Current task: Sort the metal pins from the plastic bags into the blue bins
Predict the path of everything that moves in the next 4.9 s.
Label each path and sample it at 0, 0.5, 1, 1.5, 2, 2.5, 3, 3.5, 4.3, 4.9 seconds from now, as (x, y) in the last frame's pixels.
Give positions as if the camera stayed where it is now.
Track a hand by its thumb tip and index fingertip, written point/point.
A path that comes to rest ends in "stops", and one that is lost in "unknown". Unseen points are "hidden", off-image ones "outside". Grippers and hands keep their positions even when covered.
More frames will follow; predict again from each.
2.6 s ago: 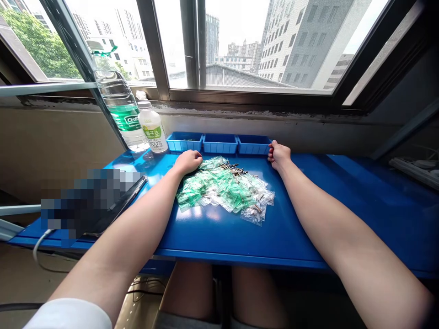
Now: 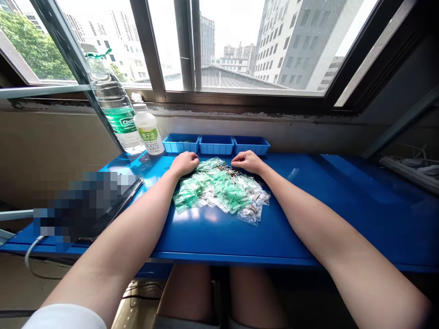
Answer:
metal pin: hidden hidden (228, 166) (233, 160) (263, 144) hidden hidden hidden hidden hidden
metal pin: hidden hidden hidden hidden hidden hidden (234, 168) (247, 146) (265, 141) hidden
right hand: (232, 164)/(232, 165) (231, 167)/(231, 168) (232, 168)/(230, 168) (237, 159)/(238, 161) (264, 145)/(266, 146) (245, 153)/(246, 154) (237, 169)/(236, 168) (248, 144)/(250, 153) (265, 140)/(265, 148) (242, 166)/(239, 164)

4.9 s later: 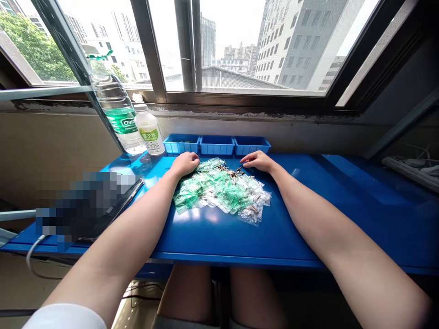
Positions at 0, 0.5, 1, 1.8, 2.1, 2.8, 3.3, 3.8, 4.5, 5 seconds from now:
metal pin: hidden (243, 160) (259, 141) hidden hidden hidden hidden hidden hidden hidden
metal pin: hidden hidden hidden hidden hidden (250, 163) (261, 144) hidden hidden hidden
metal pin: hidden hidden hidden hidden hidden hidden hidden (248, 173) (248, 167) (248, 162)
right hand: (243, 166)/(240, 164) (242, 158)/(247, 162) (262, 141)/(261, 150) (241, 166)/(238, 163) (243, 172)/(238, 169) (248, 155)/(251, 153) (262, 144)/(265, 145) (268, 141)/(268, 141) (249, 174)/(244, 168) (245, 158)/(249, 158)

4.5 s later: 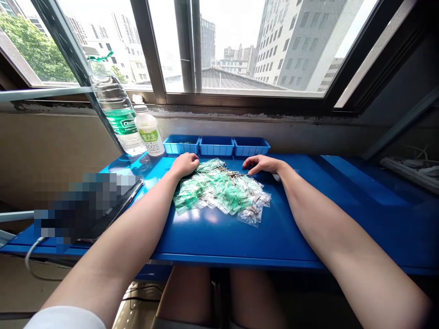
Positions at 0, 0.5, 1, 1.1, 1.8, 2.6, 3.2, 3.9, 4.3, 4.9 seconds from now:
metal pin: (248, 168) (248, 163) (254, 146) (256, 143) hidden hidden hidden hidden hidden hidden
metal pin: hidden hidden hidden hidden hidden hidden hidden (238, 160) (252, 146) (254, 142)
right hand: (249, 175)/(244, 168) (245, 158)/(249, 159) (257, 149)/(258, 146) (259, 148)/(259, 144) (251, 154)/(250, 152) (229, 167)/(224, 168) (229, 168)/(222, 166) (242, 161)/(241, 161) (252, 148)/(252, 148) (252, 154)/(254, 139)

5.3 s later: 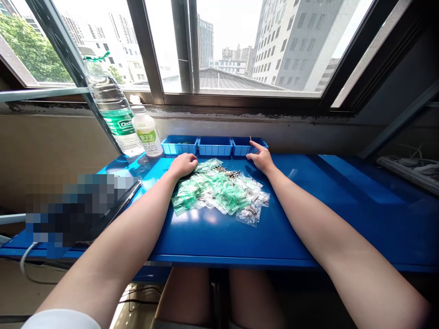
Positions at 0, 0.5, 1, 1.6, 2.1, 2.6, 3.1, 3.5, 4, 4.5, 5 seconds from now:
small green plastic bag: hidden (200, 168) (199, 168) (194, 162) (175, 141) (181, 144) hidden hidden hidden hidden hidden
small green plastic bag: hidden hidden hidden (206, 165) (206, 165) (206, 165) (206, 165) (206, 164) (195, 159) (187, 139) (187, 141)
left hand: (196, 162)/(197, 163) (196, 162)/(197, 163) (195, 161)/(198, 161) (192, 158)/(191, 151) (171, 141)/(170, 139) (185, 148)/(176, 140) (202, 162)/(200, 158) (202, 167)/(199, 161) (190, 155)/(191, 151) (183, 149)/(183, 137) (184, 153)/(180, 140)
right hand: (248, 156)/(250, 142) (244, 159)/(239, 155) (241, 163)/(238, 163) stops

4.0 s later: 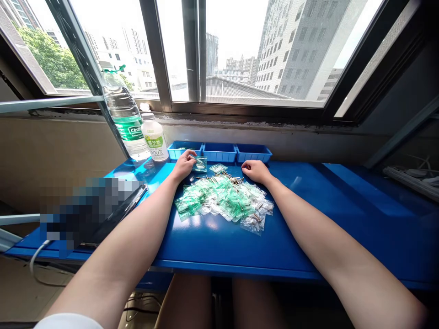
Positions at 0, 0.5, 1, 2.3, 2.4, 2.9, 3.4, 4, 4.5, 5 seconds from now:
small green plastic bag: (200, 164) (193, 145) (193, 147) (193, 147) (193, 147) hidden hidden hidden hidden hidden
small green plastic bag: (219, 168) (219, 168) (219, 168) (213, 169) (212, 170) (206, 167) (175, 125) (194, 146) stops
left hand: (195, 161)/(197, 157) (188, 155)/(189, 143) (189, 159)/(186, 146) (210, 170)/(206, 164) (210, 171)/(205, 167) (204, 166)/(203, 158) (187, 146)/(176, 129) (192, 159)/(191, 152) (193, 162)/(194, 163) (195, 168)/(197, 167)

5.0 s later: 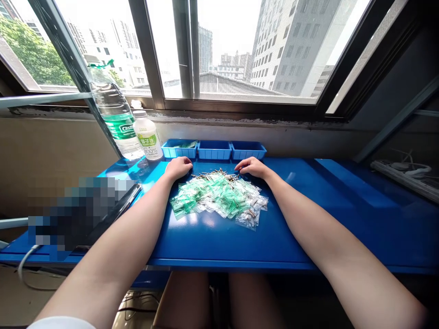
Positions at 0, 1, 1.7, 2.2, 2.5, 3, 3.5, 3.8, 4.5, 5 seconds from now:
metal pin: (236, 171) (255, 147) hidden hidden hidden hidden hidden hidden hidden hidden
small clear plastic bag: hidden hidden hidden hidden hidden (246, 177) (229, 167) (227, 165) (196, 144) (190, 143)
left hand: (191, 166)/(192, 165) (191, 166)/(192, 166) (191, 166)/(192, 165) (191, 166)/(192, 166) (191, 167)/(192, 165) (191, 167)/(192, 165) (214, 168)/(216, 167) (222, 169)/(223, 169) (212, 156)/(213, 145) (182, 147)/(184, 144)
right hand: (240, 172)/(235, 171) (257, 145)/(258, 154) (253, 149)/(253, 152) (240, 173)/(242, 172) (247, 174)/(246, 178) (248, 172)/(251, 173) (233, 160)/(235, 163) (232, 158)/(232, 162) (238, 160)/(239, 168) (237, 163)/(238, 168)

